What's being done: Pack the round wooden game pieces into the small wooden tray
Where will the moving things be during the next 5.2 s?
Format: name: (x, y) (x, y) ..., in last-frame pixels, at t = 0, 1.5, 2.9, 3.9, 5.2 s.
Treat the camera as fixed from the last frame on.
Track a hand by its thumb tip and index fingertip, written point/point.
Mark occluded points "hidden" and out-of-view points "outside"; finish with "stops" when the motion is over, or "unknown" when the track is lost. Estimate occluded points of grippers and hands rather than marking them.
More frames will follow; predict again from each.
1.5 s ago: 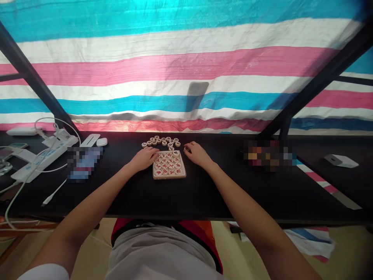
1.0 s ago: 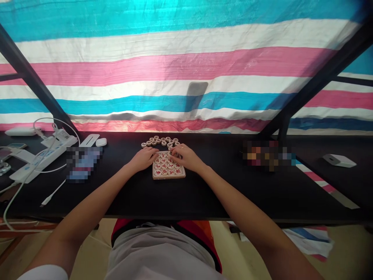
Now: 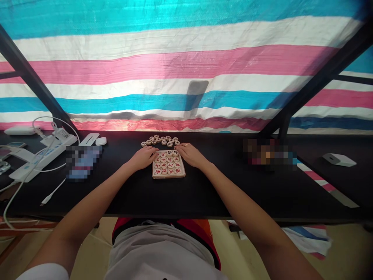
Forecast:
round wooden game piece: (143, 143) (144, 144) (156, 154) stops
round wooden game piece: (177, 143) (177, 143) (177, 143) (174, 148) (175, 153)
left hand: (158, 153)/(159, 152) (145, 149)/(147, 144) (157, 156)/(160, 154) (157, 156)/(161, 152) (149, 148)/(152, 143)
right hand: (177, 149)/(173, 150) (173, 161)/(171, 153) (183, 149)/(176, 144) (175, 151)/(175, 150) (179, 150)/(173, 149)

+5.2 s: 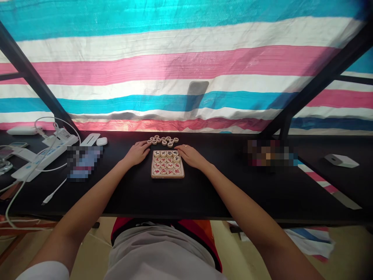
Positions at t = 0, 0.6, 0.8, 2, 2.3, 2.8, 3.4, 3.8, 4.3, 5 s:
round wooden game piece: (154, 142) (154, 142) (154, 142) (155, 142) (150, 147) (161, 154) (162, 158) stops
left hand: (149, 149)/(152, 143) (147, 150)/(149, 147) (149, 150)/(149, 149) (149, 148)/(155, 141) (151, 150)/(151, 148) (163, 156)/(162, 156) (165, 160)/(164, 161) (153, 147)/(154, 139) (153, 148)/(154, 139) (154, 149)/(156, 142)
right hand: (179, 150)/(174, 149) (178, 150)/(174, 151) (177, 151)/(174, 152) (178, 150)/(174, 151) (178, 150)/(174, 151) (178, 150)/(174, 151) (177, 150)/(174, 152) (175, 160)/(173, 150) stops

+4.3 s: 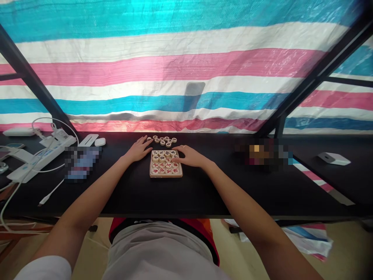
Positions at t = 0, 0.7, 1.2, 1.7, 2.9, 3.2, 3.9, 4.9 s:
round wooden game piece: (149, 138) (151, 139) (152, 141) (152, 146) (154, 147) (167, 158) stops
round wooden game piece: (168, 144) (168, 144) (168, 144) (168, 144) (168, 144) (168, 144) (169, 144) (175, 152)
left hand: (152, 148)/(153, 139) (152, 149)/(154, 142) (151, 150)/(154, 145) (151, 148)/(154, 147) (156, 150)/(157, 147) (169, 164)/(170, 163) (163, 161)/(165, 151) (162, 160)/(162, 150)
right hand: (173, 160)/(171, 150) (171, 160)/(169, 150) (171, 160)/(169, 150) (171, 160)/(169, 150) (178, 151)/(172, 153) (178, 151)/(172, 152) (178, 152)/(169, 144) (175, 155)/(173, 149)

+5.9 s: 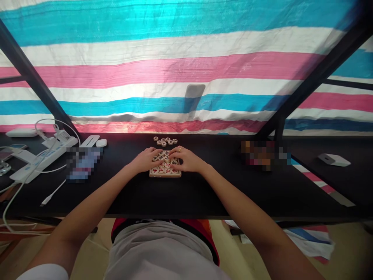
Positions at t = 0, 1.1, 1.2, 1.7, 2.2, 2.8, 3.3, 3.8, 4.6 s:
round wooden game piece: (159, 142) (158, 142) (154, 143) (146, 147) (155, 161) (157, 161) (157, 161) (157, 161) hidden
round wooden game piece: (164, 144) (164, 144) (164, 144) (164, 144) (164, 144) (164, 144) (164, 143) (142, 146) (163, 162)
left hand: (163, 161)/(163, 151) (151, 146)/(158, 142) (148, 147)/(154, 144) (150, 151)/(149, 149) (159, 166)/(158, 165) (152, 148)/(157, 149) (157, 143)/(166, 143) (146, 147)/(146, 146) (168, 165)/(164, 166)
right hand: (171, 167)/(169, 161) (177, 151)/(173, 151) stops

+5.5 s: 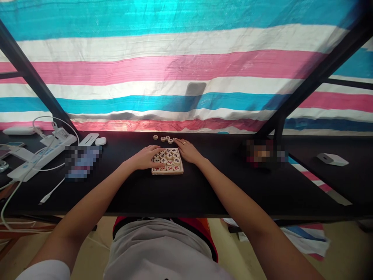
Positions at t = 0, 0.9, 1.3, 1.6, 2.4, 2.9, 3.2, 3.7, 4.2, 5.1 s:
round wooden game piece: (175, 140) (173, 156) (171, 159) hidden hidden hidden hidden hidden hidden hidden
left hand: (164, 166)/(166, 149) (164, 164)/(166, 150) (165, 164)/(165, 150) (165, 164)/(165, 150) (166, 165)/(166, 150) (166, 165)/(165, 150) (158, 148)/(161, 142) (150, 150)/(154, 144) (155, 140)/(164, 132) (167, 142)/(167, 140)
right hand: (179, 148)/(173, 140) (173, 161)/(172, 159) (170, 164)/(173, 161) (169, 165)/(175, 164) (172, 160)/(169, 147) (174, 152)/(170, 147) (179, 148)/(174, 146) (179, 148)/(177, 147) stops

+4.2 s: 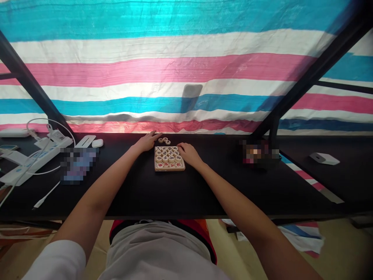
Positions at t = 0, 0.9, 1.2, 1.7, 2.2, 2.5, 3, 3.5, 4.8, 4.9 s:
round wooden game piece: (154, 138) hidden hidden (143, 155) (142, 154) (142, 153) (159, 164) (159, 165) hidden hidden
round wooden game piece: (161, 140) hidden hidden (146, 151) (147, 151) (147, 151) (147, 151) (147, 151) (157, 159) (168, 165)
left hand: (154, 142)/(162, 134) (165, 144)/(165, 141) (151, 148)/(153, 146) (149, 162)/(152, 146) (145, 157)/(144, 155) (149, 155)/(149, 151) (161, 168)/(163, 166) (161, 168)/(164, 168) (160, 160)/(162, 158) (166, 169)/(169, 167)

